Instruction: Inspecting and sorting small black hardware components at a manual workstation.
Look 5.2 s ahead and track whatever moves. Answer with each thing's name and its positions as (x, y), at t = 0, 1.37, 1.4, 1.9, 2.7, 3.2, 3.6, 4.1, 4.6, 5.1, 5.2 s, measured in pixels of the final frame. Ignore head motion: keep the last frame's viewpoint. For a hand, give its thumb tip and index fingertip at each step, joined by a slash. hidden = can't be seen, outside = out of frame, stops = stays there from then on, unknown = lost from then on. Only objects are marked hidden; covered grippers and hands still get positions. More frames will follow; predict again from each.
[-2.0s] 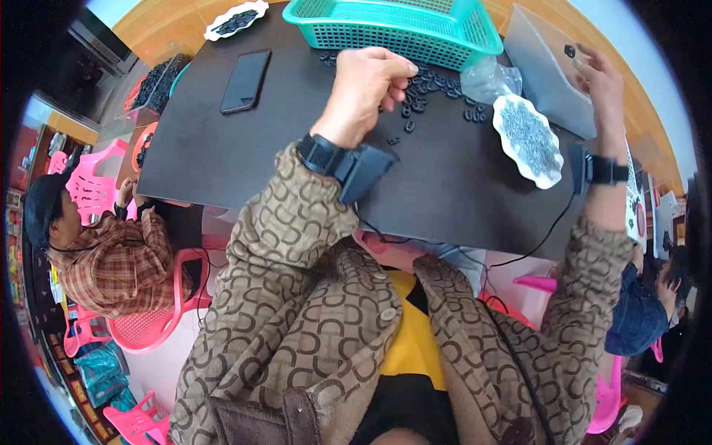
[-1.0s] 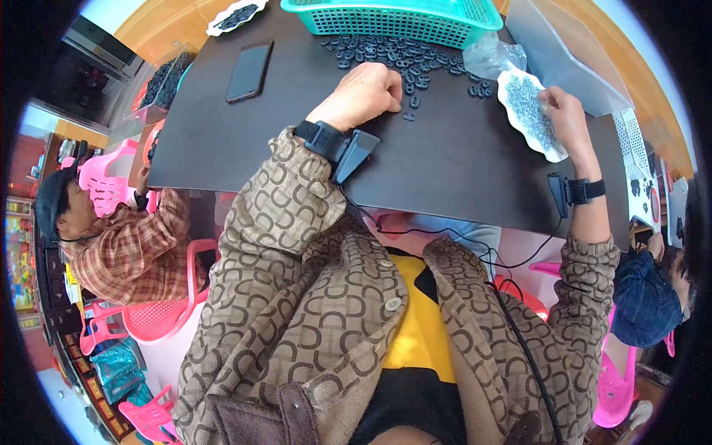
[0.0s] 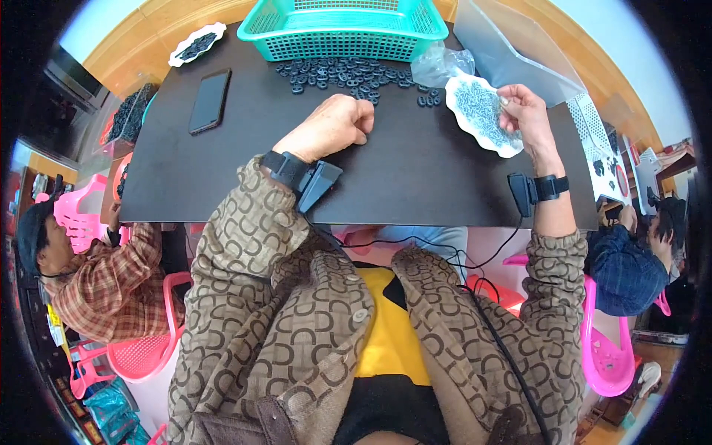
black oval plastic piece: hidden (363, 51) (364, 51) (365, 43) (378, 58) (373, 55) (381, 53) (391, 50) (375, 55) (356, 58) (352, 58)
tiny silver metal pin: hidden (413, 74) (412, 75) (408, 76) hidden hidden hidden hidden (400, 111) stops
left hand: (358, 150)/(358, 142) (369, 64)/(377, 72) (370, 64)/(377, 73) (373, 60)/(376, 69) (380, 69)/(386, 77) (371, 66)/(381, 72) (386, 70)/(393, 75) (387, 70)/(393, 77) (370, 68)/(378, 64) (339, 69)/(347, 66) (339, 72)/(346, 68)
right hand: (494, 96)/(488, 87) (399, 46)/(391, 37) (401, 45)/(393, 36) (393, 61)/(387, 60) (401, 71)/(394, 69) (392, 64)/(390, 65) (400, 64)/(396, 66) (402, 65)/(399, 66) (454, 77)/(452, 74) (402, 113)/(389, 107) (399, 116)/(385, 109)

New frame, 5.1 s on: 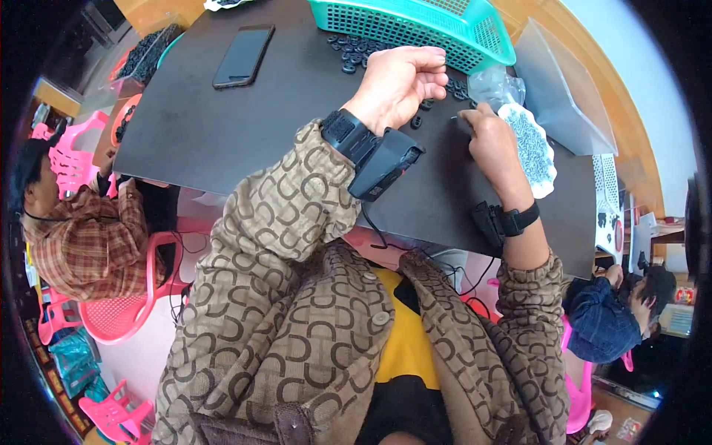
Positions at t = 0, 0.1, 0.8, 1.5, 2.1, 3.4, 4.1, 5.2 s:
black oval plastic piece: (459, 67) (456, 66) (432, 56) (428, 49) (431, 57) (468, 81) (463, 59) (484, 60)
tiny silver metal pin: (454, 118) (454, 118) (454, 118) hidden hidden hidden hidden (471, 74)
left hand: (432, 67)/(438, 65) (431, 69)/(437, 68) (423, 70)/(430, 68) (419, 63)/(426, 59) (418, 69)/(428, 68) (452, 90)/(455, 92) (454, 72)/(454, 76) (470, 58)/(474, 62)
right hand: (472, 133)/(459, 121) (468, 136)/(455, 123) (461, 156)/(445, 135) (452, 160)/(432, 134) (447, 191)/(438, 159) (463, 265)/(462, 260) (470, 73)/(468, 69) (503, 69)/(493, 60)

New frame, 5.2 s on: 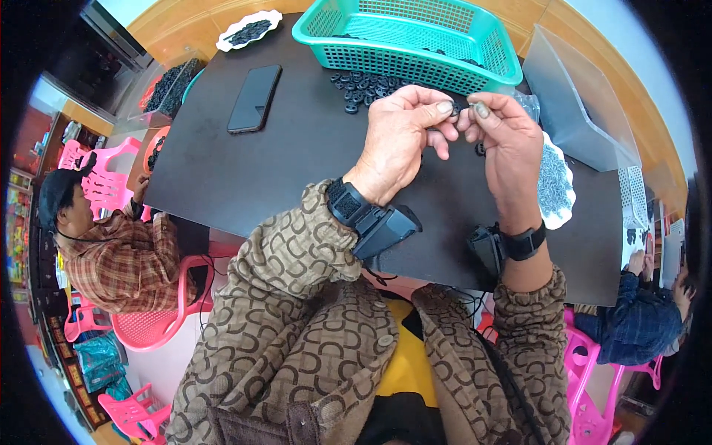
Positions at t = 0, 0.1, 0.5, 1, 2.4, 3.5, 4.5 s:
black oval plastic piece: (455, 110) (456, 110) (457, 110) (453, 109) (457, 115) (443, 113) (443, 120)
left hand: (440, 112)/(445, 113) (441, 114)/(446, 112) (448, 119)/(451, 110) (443, 118)/(448, 126) (450, 129)/(450, 133) (441, 125)/(441, 134) (437, 133)/(440, 140)
right hand: (477, 115)/(467, 106) (477, 116)/(467, 108) (469, 118)/(463, 116) (477, 118)/(467, 119) (464, 127)/(463, 129) (456, 122)/(453, 124) (453, 133)/(455, 134)

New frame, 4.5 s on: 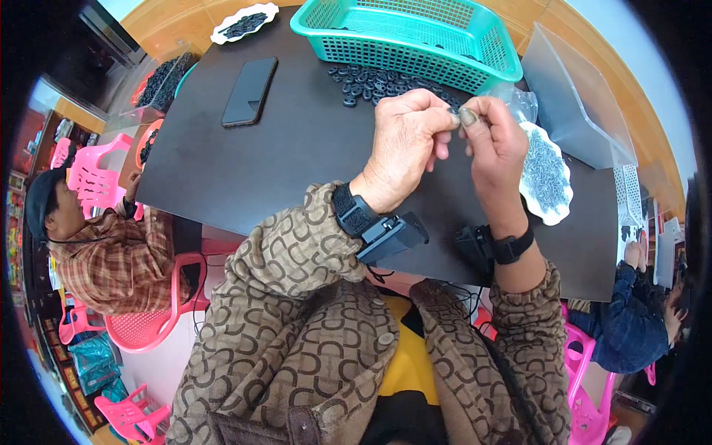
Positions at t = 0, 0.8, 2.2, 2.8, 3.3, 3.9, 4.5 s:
black oval plastic piece: (454, 112) (389, 68) (441, 100) (452, 107) (457, 107) stops
black oval plastic piece: hidden (425, 134) (468, 106) stops
left hand: (447, 125)/(450, 133) (377, 73)/(386, 81) (423, 102)/(433, 111) (435, 107)/(443, 117) (444, 113)/(446, 123) stops
right hand: (462, 127)/(464, 128) (430, 148)/(431, 140) (475, 117)/(463, 118) (472, 116)/(459, 122) (474, 115)/(463, 123) (468, 116)/(458, 123) (480, 112)/(459, 106)

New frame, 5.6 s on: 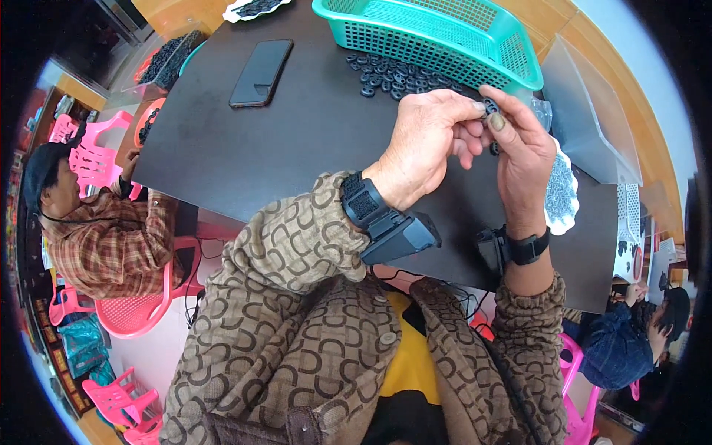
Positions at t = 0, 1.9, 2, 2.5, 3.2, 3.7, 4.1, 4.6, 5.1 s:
black oval plastic piece: (486, 108) (506, 123) (508, 124) (509, 127) (529, 117) hidden hidden hidden hidden
black oval plastic piece: (491, 107) (513, 124) (514, 125) (514, 128) (534, 119) hidden hidden hidden hidden
left hand: (471, 112)/(474, 129) (488, 116)/(507, 143) (487, 116)/(509, 144) (489, 117)/(506, 147) (497, 100)/(519, 140) (428, 131)/(416, 122) (435, 161)/(431, 144) (444, 150)/(437, 144) (439, 158)/(438, 150)
right hand: (486, 128)/(484, 99) (497, 153)/(509, 113) (497, 153)/(509, 113) (497, 156)/(506, 116) (522, 143)/(531, 117) (583, 134)/(587, 119) (541, 163)/(544, 151) (554, 177)/(558, 170) (537, 182)/(540, 181)

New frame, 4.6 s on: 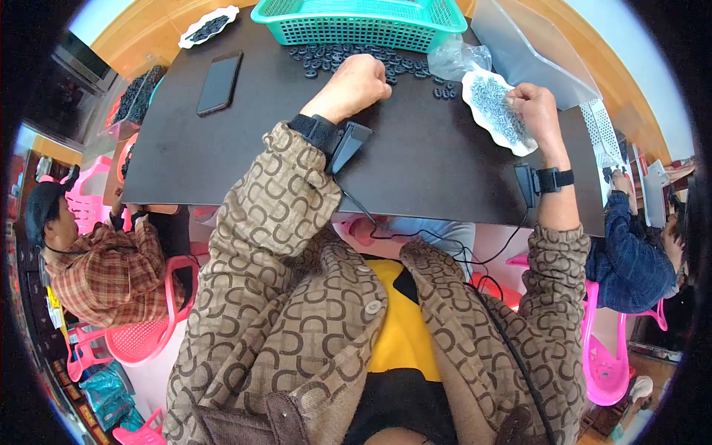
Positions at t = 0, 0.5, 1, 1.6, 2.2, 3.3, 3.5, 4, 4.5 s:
black oval plastic piece: hidden hidden (399, 84) (389, 99) (400, 96) stops
black oval plastic piece: hidden hidden hidden hidden hidden hidden hidden (309, 37) (403, 31)
tiny silver metal pin: hidden hidden hidden (417, 65) (405, 62) (402, 50) (401, 48) (410, 44) (422, 31)
left hand: (380, 102)/(374, 100) (378, 111)/(377, 105) (389, 94)/(399, 93) (383, 93)/(388, 95) (399, 73)/(400, 73) (289, 72)/(288, 64) (293, 69)/(289, 61) (304, 43)/(310, 49) (388, 33)/(396, 32)
right hand: (497, 97)/(499, 91) (478, 104)/(482, 103) (489, 114)/(493, 117) (415, 69)/(409, 62) (408, 70)/(405, 57) (408, 65)/(403, 64) (408, 64)/(404, 61) (417, 55)/(411, 55) (433, 37)/(422, 40)

